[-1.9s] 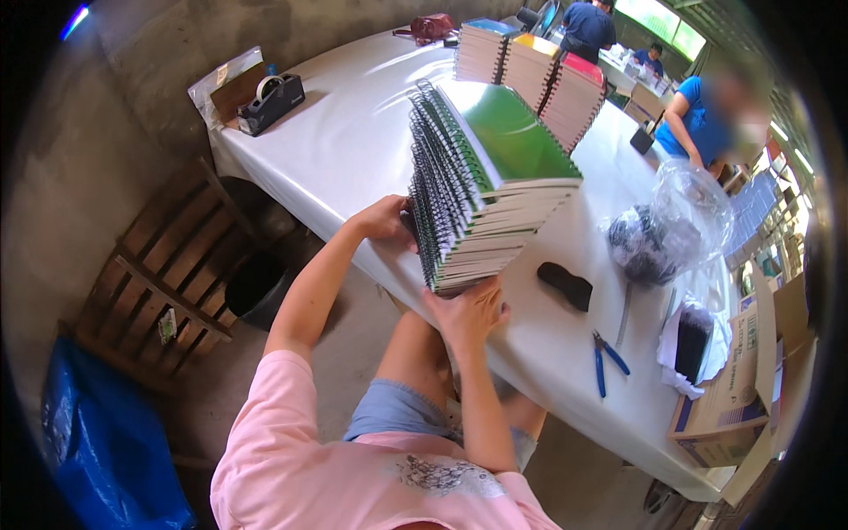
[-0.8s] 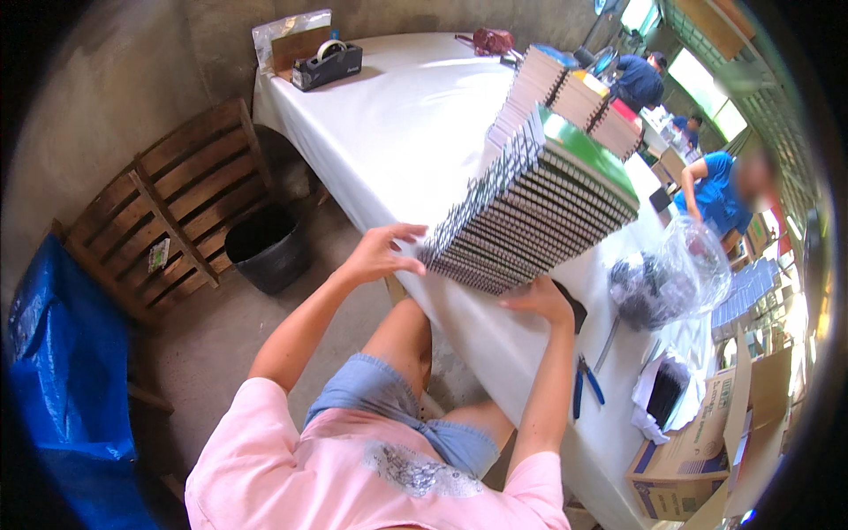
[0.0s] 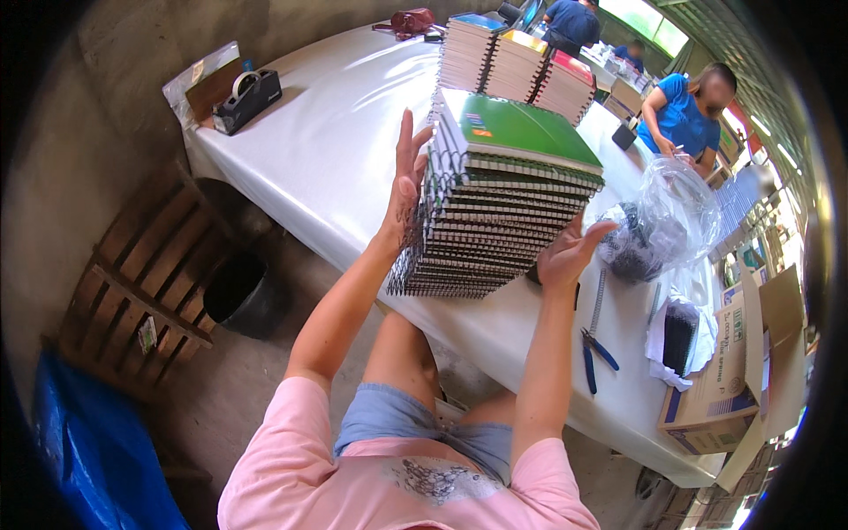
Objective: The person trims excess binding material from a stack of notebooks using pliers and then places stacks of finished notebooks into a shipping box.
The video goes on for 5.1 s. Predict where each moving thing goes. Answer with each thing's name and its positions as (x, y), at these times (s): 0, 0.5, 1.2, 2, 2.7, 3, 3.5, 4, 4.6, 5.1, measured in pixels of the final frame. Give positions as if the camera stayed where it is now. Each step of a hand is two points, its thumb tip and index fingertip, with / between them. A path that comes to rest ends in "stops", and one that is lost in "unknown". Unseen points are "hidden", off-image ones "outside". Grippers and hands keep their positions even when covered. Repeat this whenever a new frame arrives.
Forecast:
stack of green spiral notebooks: (493, 199) (468, 198) (418, 182) (446, 190) (483, 193) (477, 188) (471, 189) (474, 186) stops
left hand: (440, 168)/(421, 116) (385, 190)/(399, 175) (359, 219)/(379, 217) (349, 179)/(383, 167) (393, 108)/(429, 69) (410, 125)/(431, 108) (398, 129)/(446, 134) (401, 156)/(445, 162) (407, 172)/(440, 177) (410, 206)/(411, 193)
right hand: (595, 220)/(552, 184) (555, 224)/(505, 193) (533, 236)/(493, 201) (538, 235)/(506, 200) (569, 201)/(568, 140) (497, 217)/(537, 176) (493, 225)/(533, 186) (466, 269)/(548, 212) (439, 271)/(540, 247) (443, 295)/(511, 263)

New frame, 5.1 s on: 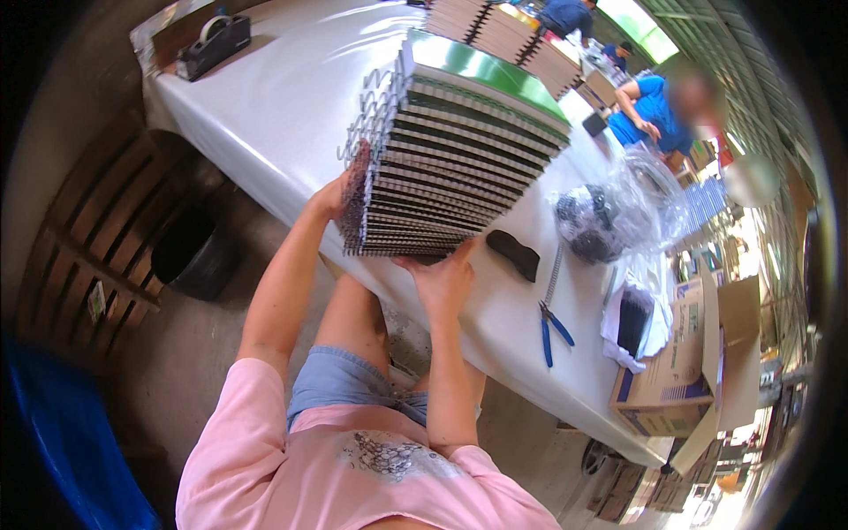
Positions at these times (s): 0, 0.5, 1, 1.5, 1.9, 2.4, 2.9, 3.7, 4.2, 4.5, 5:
stack of green spiral notebooks: (448, 148) (454, 161) (471, 190) (463, 169) (458, 166) (458, 162) (460, 169) (444, 196) stops
blue-handled pliers: (551, 327) (551, 327) (551, 327) (551, 327) (551, 327) (551, 327) (551, 327) (526, 341) (392, 290) (385, 285) (385, 280)
left hand: (375, 163)/(376, 151) (361, 151)/(387, 166) (341, 128)/(387, 142) (340, 131)/(362, 124) (338, 120)/(364, 118) (338, 107)/(368, 114) (330, 109)/(366, 121) (360, 258)/(356, 244) stops
right hand: (401, 258)/(474, 231) (405, 261)/(468, 214) (391, 256)/(505, 221) (377, 263)/(485, 231) (370, 259)/(462, 226) (366, 256)/(422, 224) (375, 266)/(443, 228) (509, 336)/(530, 318) (395, 307)/(408, 278) (389, 300)/(399, 276) (391, 296)/(406, 284)

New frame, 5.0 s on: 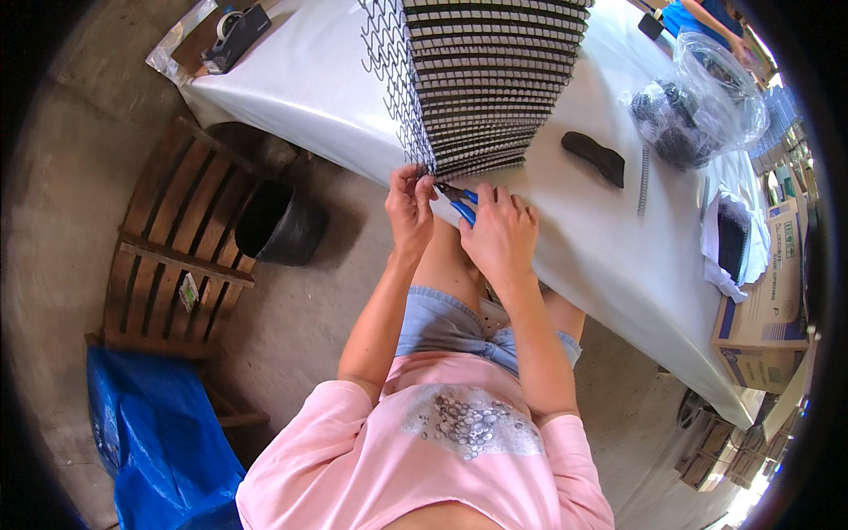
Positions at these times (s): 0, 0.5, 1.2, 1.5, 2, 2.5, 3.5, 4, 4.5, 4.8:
blue-handled pliers: (458, 199) (472, 209) (461, 199) (463, 198) (462, 199) (456, 194) (463, 192) (462, 189) (454, 191) (468, 190)
bunch of black coil clippings: hidden hidden hidden hidden hidden hidden (393, 199) (397, 184) stops
left hand: (426, 176)/(421, 170) (427, 180)/(422, 168) (426, 183)/(424, 175) (426, 185)/(422, 174) (423, 186)/(420, 173) (419, 186)/(417, 174) (377, 185)/(391, 172) (413, 162)/(413, 165) stops
right hand: (470, 216)/(483, 200) (482, 225)/(490, 207) (476, 209)/(477, 193) (478, 215)/(478, 195) (471, 211)/(477, 186) (469, 210)/(477, 188) (469, 208)/(478, 177) (470, 203)/(478, 185) (464, 214)/(468, 190) (472, 207)/(479, 177)

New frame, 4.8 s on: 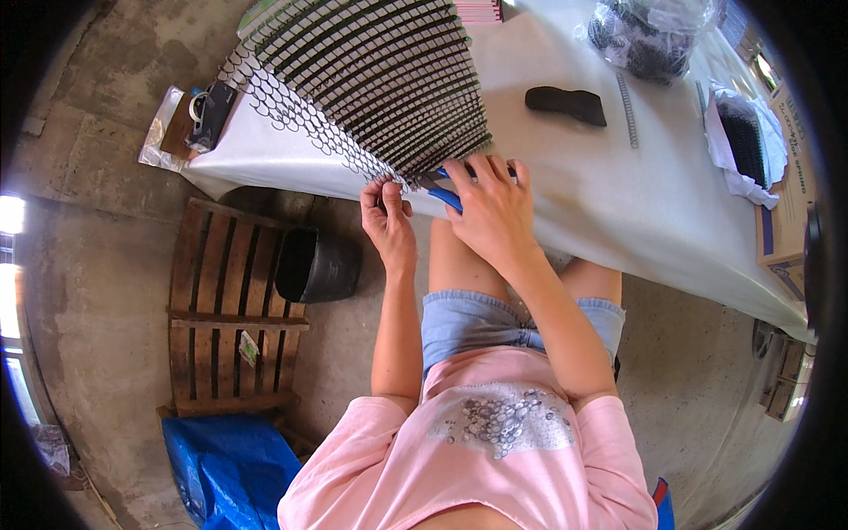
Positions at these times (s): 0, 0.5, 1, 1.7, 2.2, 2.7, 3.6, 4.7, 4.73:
blue-handled pliers: (441, 188) (431, 190) (435, 188) (436, 187) (485, 180) (525, 189) (579, 241) (449, 186) (447, 185)
bunch of black coil clippings: (382, 204) (382, 204) (382, 208) (393, 206) (391, 222) (388, 218) hidden hidden hidden
left hand: (388, 183)/(391, 183) (389, 185)/(390, 182) (392, 191)/(389, 176) (370, 197)/(388, 187) (376, 200)/(388, 195) (384, 190)/(401, 183) unknown
right hand: (457, 202)/(451, 170) (452, 200)/(445, 179) (452, 201)/(447, 168) (456, 202)/(445, 172) (486, 187)/(479, 154) (528, 205)/(516, 168) (585, 254)/(585, 233) (462, 200)/(455, 160) (461, 199)/(454, 159)

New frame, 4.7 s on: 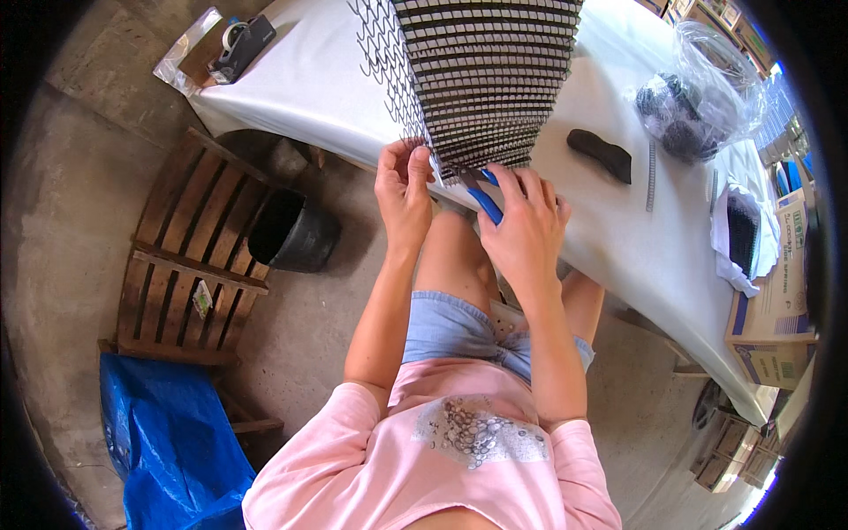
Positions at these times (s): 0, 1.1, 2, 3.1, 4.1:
blue-handled pliers: (480, 191) (474, 182) (467, 182) (465, 177) (459, 172)
left hand: (423, 149)/(422, 145) (421, 158)/(422, 149) (406, 170)/(402, 161) (412, 143)/(419, 135) (411, 150)/(417, 138)
right hand: (488, 208)/(495, 169) (478, 193)/(489, 160) (477, 192)/(476, 166) (477, 198)/(479, 166) (471, 187)/(478, 155)

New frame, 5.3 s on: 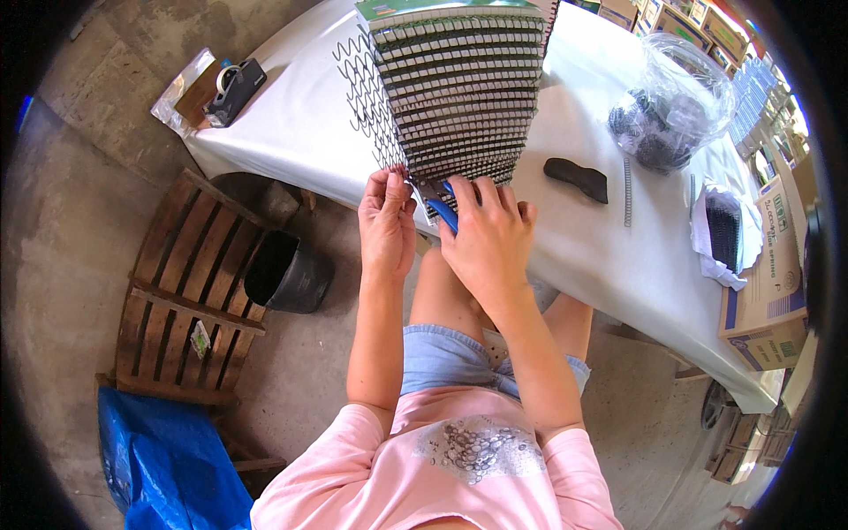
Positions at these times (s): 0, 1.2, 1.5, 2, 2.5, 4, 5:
blue-handled pliers: (439, 203) (442, 204) (443, 201) (449, 199) (435, 192) (439, 191) (655, 275)
bunch of black coil clippings: hidden hidden hidden (380, 207) (374, 194) (377, 196) (676, 65)
left hand: (392, 173)/(397, 169) (397, 180)/(401, 174) (392, 183)/(400, 177) (356, 180)/(375, 167) (394, 166)/(395, 154) (383, 175)/(384, 167) (684, 26)/(668, 38)
right hand: (449, 218)/(459, 195) (459, 214)/(454, 185) (466, 213)/(454, 183) (456, 211)/(465, 173) (460, 211)/(459, 172) (459, 208)/(451, 172) (647, 287)/(671, 270)

